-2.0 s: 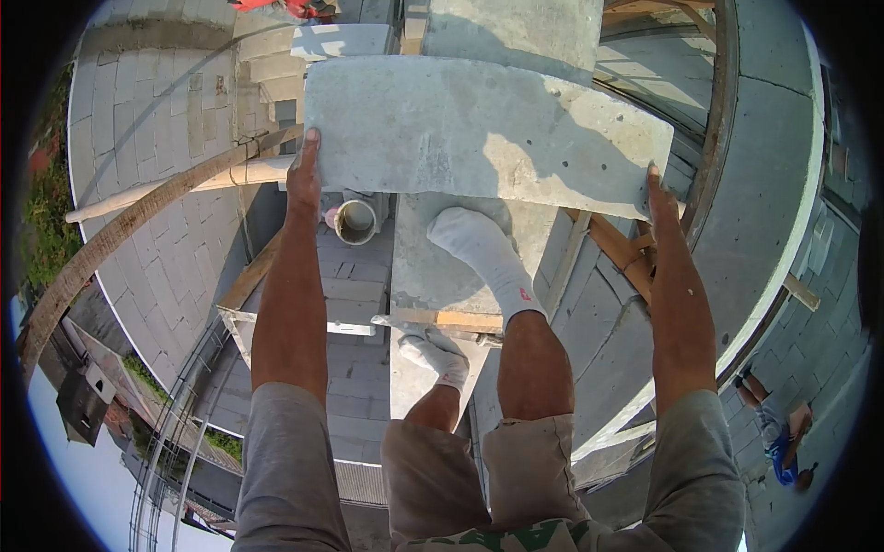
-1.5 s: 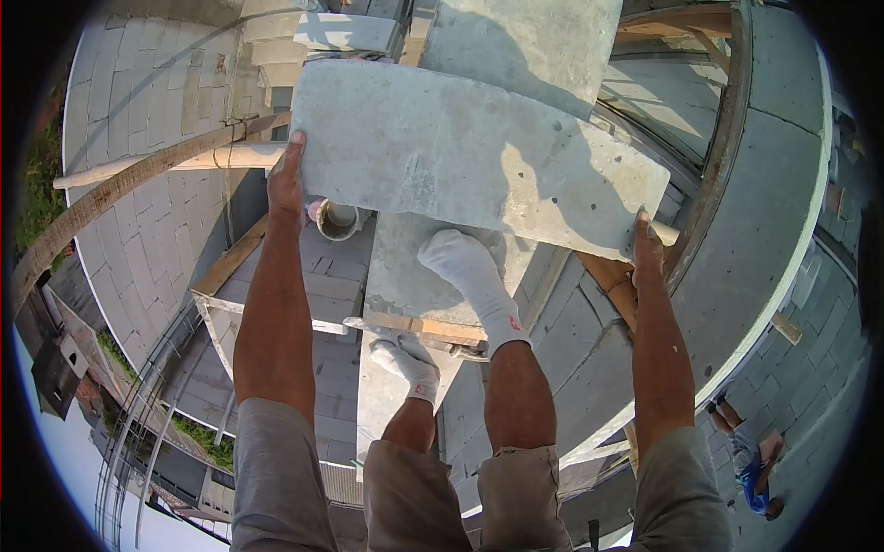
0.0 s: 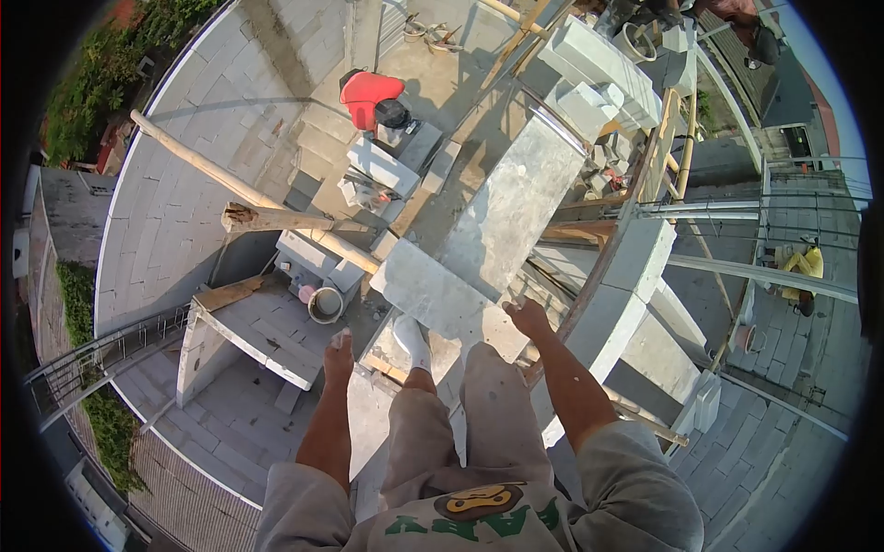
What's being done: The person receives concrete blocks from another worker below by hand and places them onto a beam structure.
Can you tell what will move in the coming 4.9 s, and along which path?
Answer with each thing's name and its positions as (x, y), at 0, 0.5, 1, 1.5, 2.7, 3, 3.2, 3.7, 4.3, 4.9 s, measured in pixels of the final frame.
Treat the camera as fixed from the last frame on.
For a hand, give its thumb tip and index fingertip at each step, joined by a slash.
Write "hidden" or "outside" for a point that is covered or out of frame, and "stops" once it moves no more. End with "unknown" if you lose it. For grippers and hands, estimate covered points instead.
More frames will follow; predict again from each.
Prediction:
grey concrete block: hidden hidden (442, 92) (442, 92) (411, 111) (412, 121) (416, 131) (438, 151) (466, 233) (472, 253)
left hand: (347, 333)/(349, 338) (352, 331)/(354, 342) (439, 242)/(439, 251) (440, 220)/(428, 230) (374, 83)/(349, 90) (398, 92)/(374, 99) (399, 106)/(367, 117) (407, 139)/(397, 158) (471, 305)/(479, 308) (441, 292)/(441, 303)
right hand: (505, 306)/(517, 306) (491, 274)/(505, 267) (487, 183)/(499, 174) (492, 168)/(505, 161) (439, 128)/(418, 149) (432, 124)/(411, 136) (436, 139)/(418, 148) (468, 159)/(455, 168) (509, 230)/(508, 240) (520, 248)/(522, 250)

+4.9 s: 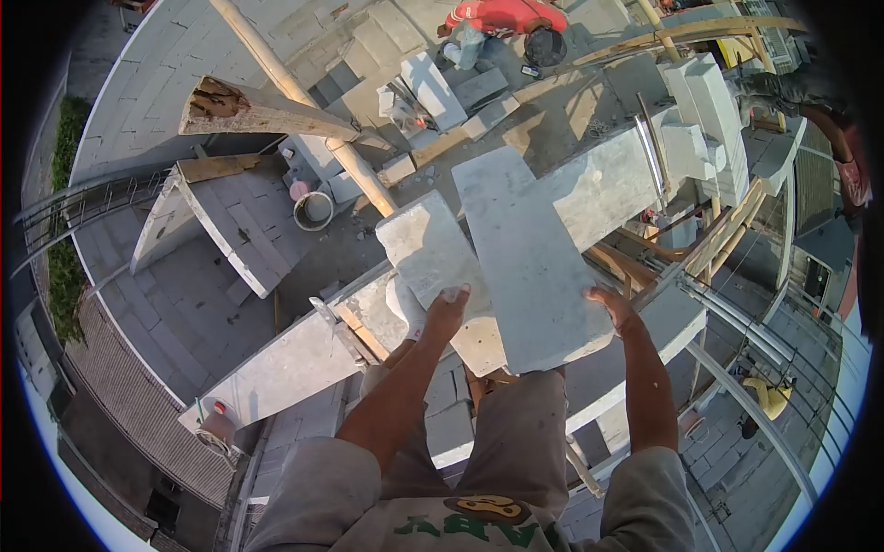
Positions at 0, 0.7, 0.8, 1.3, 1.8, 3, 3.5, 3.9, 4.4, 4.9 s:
grey concrete block: (525, 262) (531, 261) (525, 257) (521, 247) (510, 243) (497, 246) stops
grey concrete block: hidden hidden hidden hidden (645, 122) (645, 122) (645, 122) (645, 122) (633, 97) (686, 147)
left hand: (465, 289)/(455, 294) (441, 165)/(432, 168) (463, 162)/(447, 157) (500, 160)/(474, 155) (501, 158)/(483, 164) (453, 220)/(441, 209) (423, 212)/(410, 216) (519, 69)/(442, 88) (517, 80)/(444, 83) (554, 140)/(474, 143)
right hand: (588, 293)/(580, 287) (592, 321)/(586, 296) (587, 322)/(580, 300) (577, 288)/(568, 286) (576, 305)/(571, 315) (570, 300)/(581, 296) (595, 268)/(595, 273) (584, 204)/(573, 215) (565, 251)/(561, 259) (600, 289)/(598, 297)

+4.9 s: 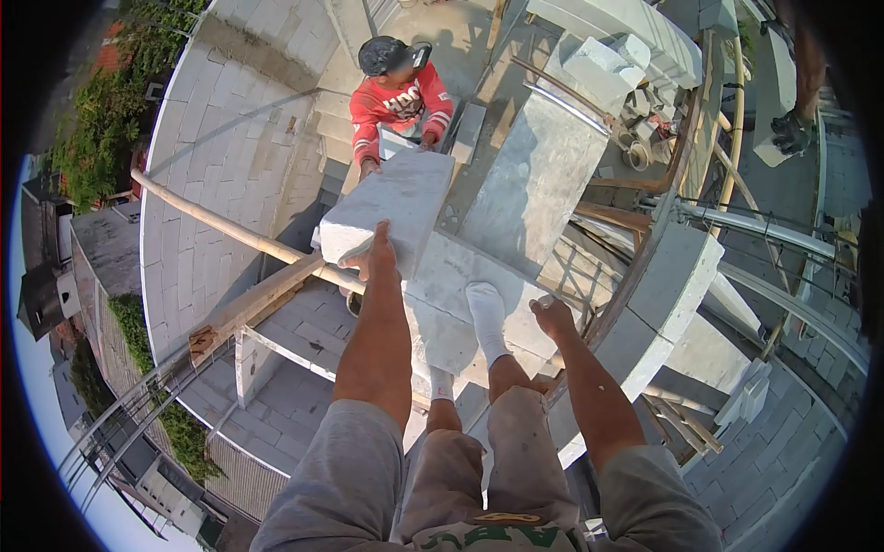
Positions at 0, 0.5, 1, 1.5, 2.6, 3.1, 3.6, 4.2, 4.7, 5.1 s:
grey concrete block: (391, 207) (401, 231) (379, 293) (398, 284) (513, 222) (516, 227) stops
left hand: (387, 224)/(340, 268) (417, 272)/(361, 298) (380, 361)/(355, 359) (368, 391)/(378, 382) (451, 177)/(434, 178) (460, 179)/(443, 181) (447, 196)/(430, 183) (430, 302)/(413, 291) (345, 337)/(347, 337) (345, 355)/(350, 358)
right hand: (532, 303)/(544, 305) (441, 255)/(432, 265) (412, 340)/(423, 324) (445, 233)/(470, 201) (613, 256)/(603, 273) (602, 273)/(607, 289) (593, 277)/(606, 293) (507, 332)/(514, 337) (482, 344)/(490, 354) (456, 329)/(467, 336)

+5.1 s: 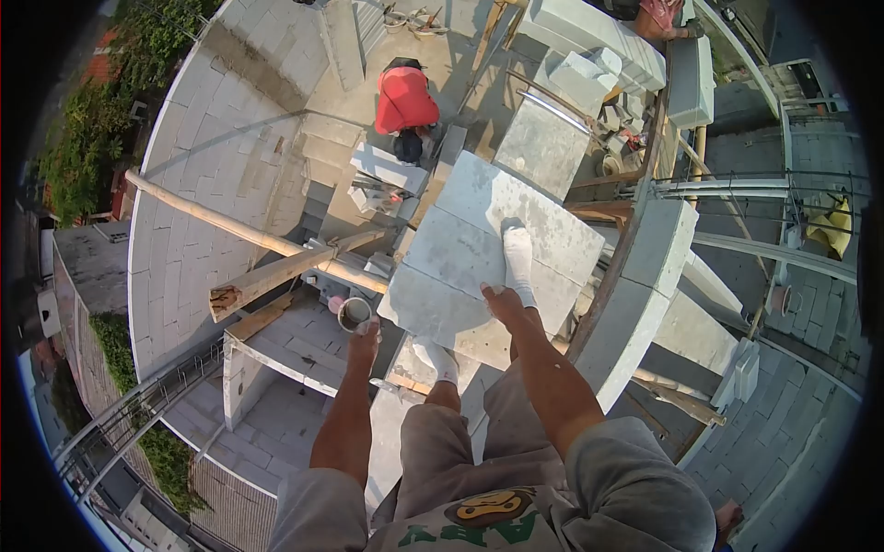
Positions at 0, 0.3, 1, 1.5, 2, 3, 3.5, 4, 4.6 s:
grey concrete block: hidden hidden hidden (446, 121) (446, 121) (416, 113) (419, 132) (385, 154) (383, 232)
left hand: (374, 319)/(378, 325) (403, 299)/(407, 308) (399, 290)/(401, 299) (390, 290)/(394, 296) (390, 290)/(397, 299) (417, 123)/(361, 145) (410, 154)/(358, 177) (359, 159)/(311, 188) (396, 279)/(355, 303)
right hand: (483, 286)/(490, 298) (496, 256)/(507, 269) (484, 279)/(495, 285) (486, 277)/(500, 279) (475, 253)/(490, 252) (533, 220)/(537, 231) (569, 225)/(573, 235) (556, 235)/(563, 243) (416, 234)/(405, 262)

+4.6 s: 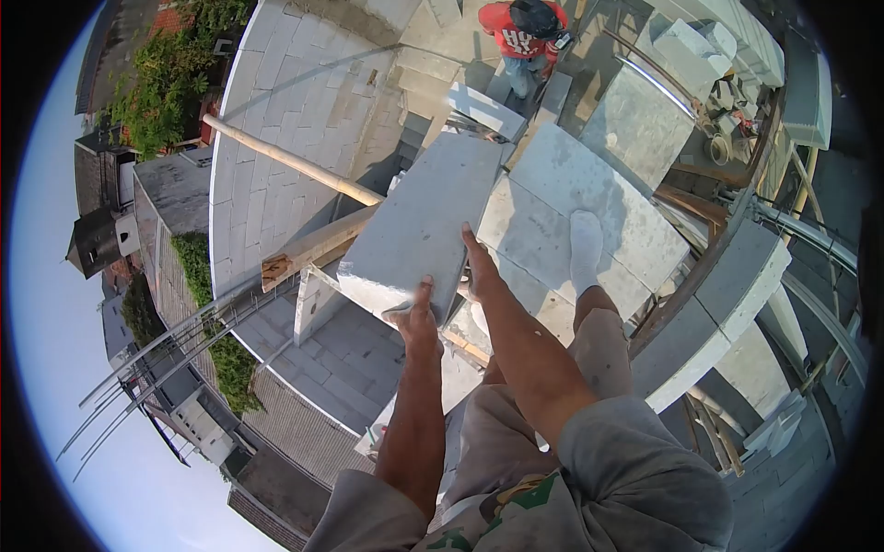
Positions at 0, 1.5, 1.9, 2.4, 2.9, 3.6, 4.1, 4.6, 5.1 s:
grey concrete block: (425, 224) (492, 309) (496, 293) (485, 290) (495, 287) (610, 207) (606, 203) stops
left hand: (427, 282)/(392, 290) (391, 362)/(407, 355) (388, 348)/(396, 341) (357, 315)/(372, 310) (372, 283)/(376, 275) (549, 145)/(537, 146) (543, 153)/(520, 151) (539, 166)/(513, 155) (484, 276)/(482, 273)
right hand: (463, 227)/(458, 245) (560, 299)/(603, 294) (577, 241)/(587, 249) (582, 254)/(591, 262) (615, 270)/(610, 281) (704, 265)/(699, 278) (687, 257)/(698, 278) (667, 267)/(687, 280) (534, 282)/(547, 281)

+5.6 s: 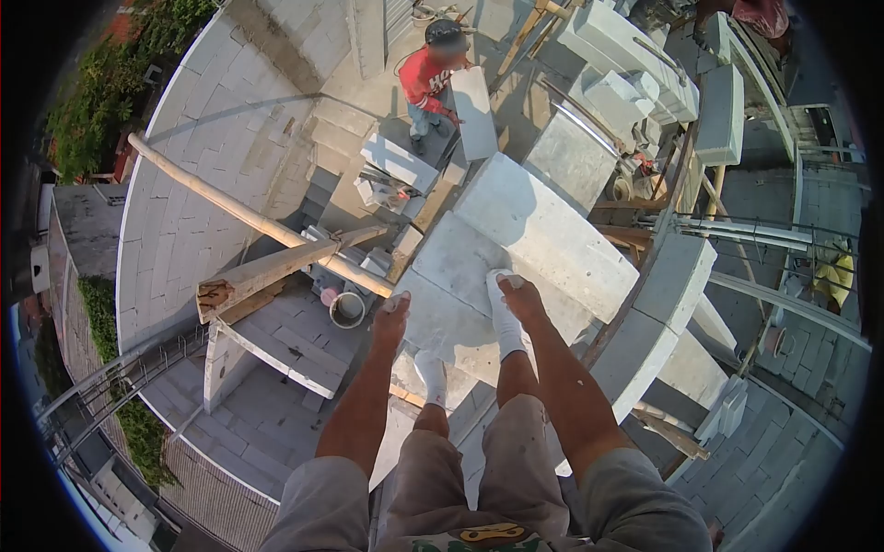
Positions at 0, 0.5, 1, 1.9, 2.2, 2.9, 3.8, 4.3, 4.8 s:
grey concrete block: (474, 113) (474, 113) (455, 88) (428, 159) (432, 189) (413, 342) (499, 301) (535, 305) (546, 298)
left hand: (405, 295)/(408, 299) (410, 167)/(405, 196) (412, 113)/(351, 138) (387, 208)/(323, 231) (393, 243)/(330, 276) (441, 416)/(456, 426) (391, 242)/(362, 230) (400, 242)/(367, 238) (461, 253)/(425, 249)
right hand: (499, 277)/(503, 286) (525, 203)/(524, 214) (479, 189)/(474, 211) (509, 269)/(511, 283) (437, 235)/(415, 254) (448, 364)/(479, 337) (526, 311)/(531, 308) (553, 331)/(546, 343) (598, 325)/(597, 336)

